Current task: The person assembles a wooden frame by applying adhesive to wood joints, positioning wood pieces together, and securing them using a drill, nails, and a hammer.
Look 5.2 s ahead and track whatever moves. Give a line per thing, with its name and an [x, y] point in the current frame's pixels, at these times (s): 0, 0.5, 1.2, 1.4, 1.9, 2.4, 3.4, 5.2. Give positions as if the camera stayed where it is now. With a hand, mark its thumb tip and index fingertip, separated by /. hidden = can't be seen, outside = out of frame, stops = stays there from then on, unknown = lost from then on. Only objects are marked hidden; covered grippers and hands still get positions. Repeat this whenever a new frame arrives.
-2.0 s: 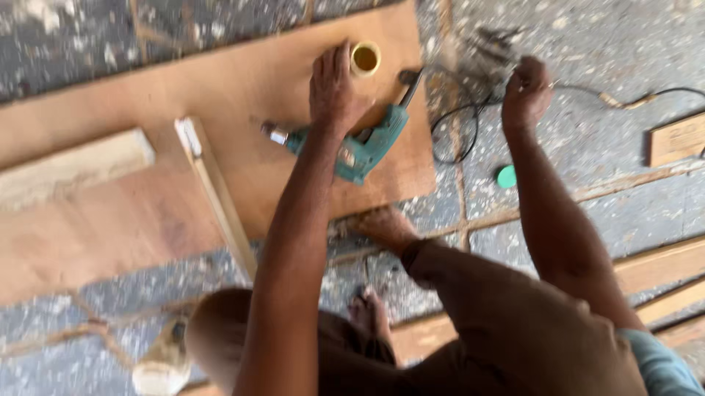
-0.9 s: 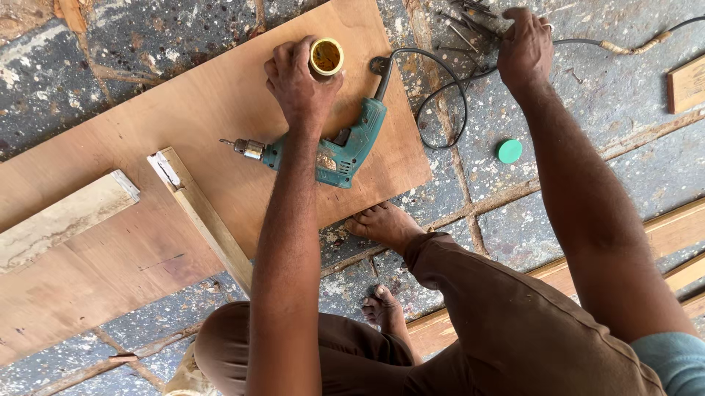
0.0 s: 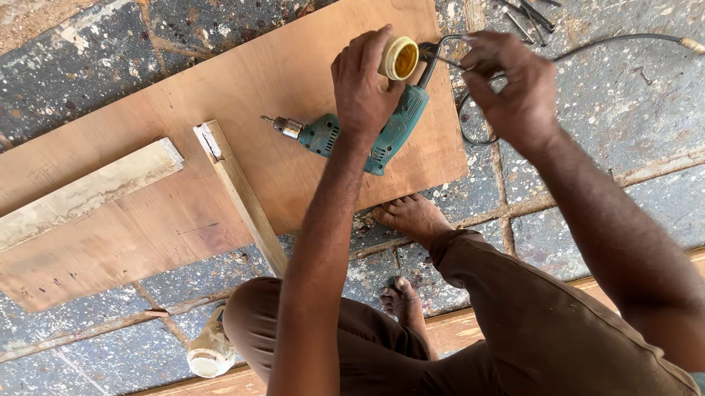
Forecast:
small yellow jar: [397, 58] [440, 65] [433, 57] [420, 53] [413, 51] [373, 26] [371, 9] [371, 9]
long dark screw: [447, 62] [466, 69] [450, 64] [445, 62] [454, 58] [465, 47] [300, 176] [293, 165]
long narrow notched wood strip: [242, 200] [242, 200] [242, 200] [242, 200] [242, 200] [242, 200] [239, 243] [223, 294]
left hand: [404, 73]/[385, 28] [435, 82]/[434, 37] [427, 70]/[425, 28] [418, 65]/[413, 24] [414, 68]/[400, 26] [378, 46]/[328, 7] [253, 182]/[227, 186] [259, 186]/[223, 189]
right hand: [472, 66]/[472, 48] [479, 68]/[479, 50] [462, 65]/[459, 51] [459, 63]/[463, 41] [481, 56]/[486, 38] [487, 60]/[495, 38] [310, 175]/[303, 166] [115, 93]/[111, 86]

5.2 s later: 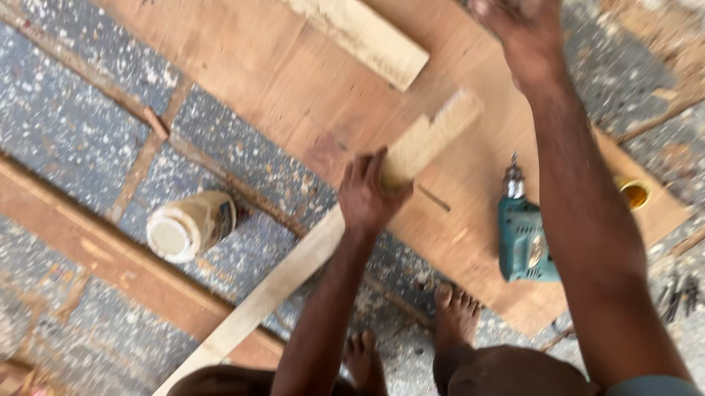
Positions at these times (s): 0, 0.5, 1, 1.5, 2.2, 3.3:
long narrow notched wood strip: [314, 247] [336, 229] [342, 234] [330, 221] [318, 225] [343, 200]
left hand: [408, 181]/[383, 147] [416, 178]/[388, 146] [422, 183]/[397, 152] [405, 168]/[380, 134] [398, 158]/[370, 128] [374, 57]/[358, 32]
right hand: outside [507, 13]/outside [488, 23]/[490, 5] [477, 44]/[478, 25] [435, 51]/[434, 20] [460, 41]/[474, 9]

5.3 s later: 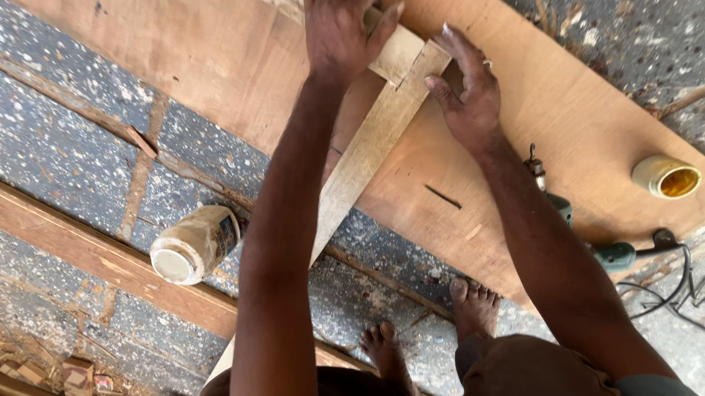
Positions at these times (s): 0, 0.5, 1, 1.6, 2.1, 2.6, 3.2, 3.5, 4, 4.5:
long dark screw: [443, 196] [443, 196] [443, 196] [443, 196] [443, 196] [443, 196] [443, 196] [443, 196] [442, 204] [465, 107]
long narrow notched wood strip: [331, 209] [323, 220] [327, 219] [332, 219] [339, 210] [345, 206] [347, 203] [344, 205] [337, 220] [344, 209]
wide pale wood plank: [391, 46] hidden hidden [334, 34] [332, 16] [335, 10] outside outside [373, 31] [378, 19]
right hand: [419, 80]/[447, 24] [413, 106]/[441, 30] [415, 110]/[448, 33] [416, 113]/[451, 33] [424, 103]/[452, 29] [421, 98]/[453, 23] [535, 151]/[542, 113] [609, 267]/[599, 236] [459, 227]/[461, 219] [473, 125]/[475, 116]

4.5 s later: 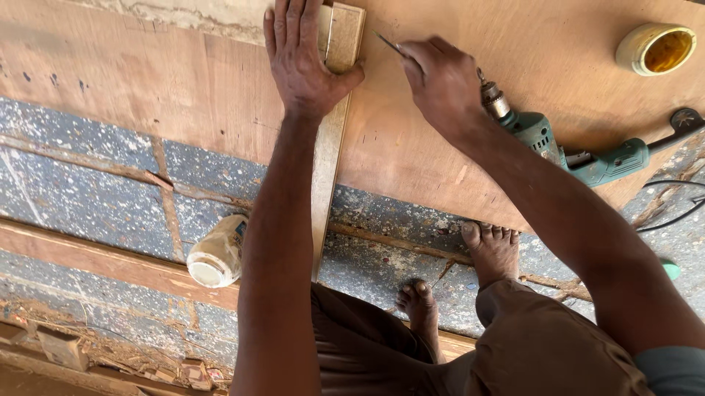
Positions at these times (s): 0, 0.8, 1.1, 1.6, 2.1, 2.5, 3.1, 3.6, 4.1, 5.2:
long dark screw: [391, 45] [378, 50] [373, 49] [368, 45] [376, 50] [374, 56] stops
long narrow notched wood strip: [324, 181] [323, 183] [323, 184] [324, 186] [325, 183] [325, 184] [325, 179] [325, 181] [321, 196] [319, 199]
wide pale wood plank: [187, 13] [203, 22] [205, 23] [204, 21] [201, 20] [191, 16] [175, 12] [151, 14] [153, 19] [165, 22]
teal corded electric drill: [545, 145] [545, 145] [545, 145] [545, 145] [545, 145] [545, 145] [534, 162] [644, 189] [515, 158] [502, 142]
left hand: [353, 59]/outside [356, 57]/outside [356, 57]/outside [357, 58]/outside [356, 60]/outside [357, 60]/outside [357, 60]/outside [357, 61]/outside [358, 60]/outside [352, 61]/[317, 7]
right hand: [408, 60]/[406, 50] [398, 54]/[397, 48] [391, 53]/[392, 49] [377, 48]/[376, 43] [389, 58]/[394, 56] [443, 73]/[433, 47] [559, 186]/[571, 143] [613, 241]/[623, 195] [525, 187]/[500, 159] [511, 172]/[484, 152]

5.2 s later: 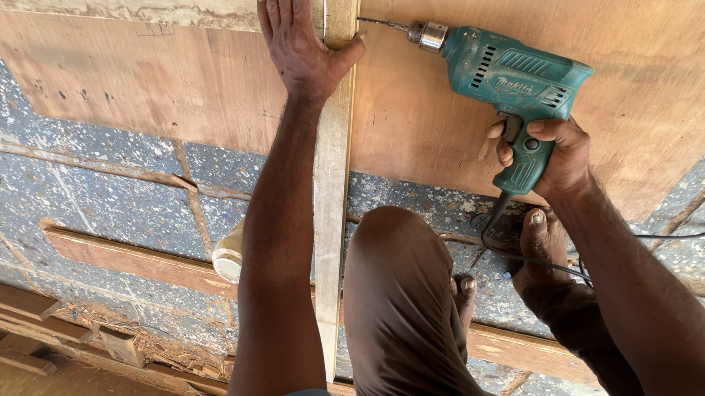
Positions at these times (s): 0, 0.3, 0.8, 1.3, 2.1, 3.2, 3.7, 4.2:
wide pale wood plank: [160, 11] [160, 14] [169, 18] [172, 16] [180, 19] [187, 20] [187, 18] [172, 13]
teal corded electric drill: [518, 88] [520, 84] [525, 74] [523, 69] [512, 66] [506, 65] [503, 64] [500, 52]
right hand: [536, 130]/[505, 113] [539, 126]/[506, 111] [543, 111]/[519, 93] [541, 106]/[521, 89] [529, 103]/[506, 81] [521, 102]/[502, 79] [516, 103]/[500, 81] [518, 93]/[495, 67]

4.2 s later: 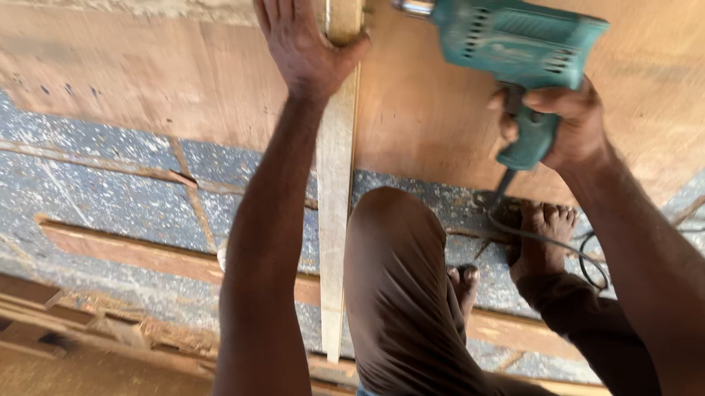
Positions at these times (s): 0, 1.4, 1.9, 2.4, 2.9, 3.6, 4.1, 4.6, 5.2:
wide pale wood plank: [165, 9] [152, 1] outside [164, 1] outside [168, 6] [170, 7] [170, 4] [174, 10]
teal corded electric drill: [518, 55] [519, 63] [516, 67] [514, 67] [509, 69] [505, 69] [504, 70] stops
left hand: [359, 24]/outside [363, 31]/outside [361, 37]/outside [361, 39]/outside [360, 41]/outside stops
right hand: [535, 99]/[511, 69] [537, 107]/[510, 85] [531, 104]/[515, 80] [526, 107]/[511, 78] [521, 108]/[506, 80] [517, 110]/[501, 83] [514, 112]/[500, 84] stops

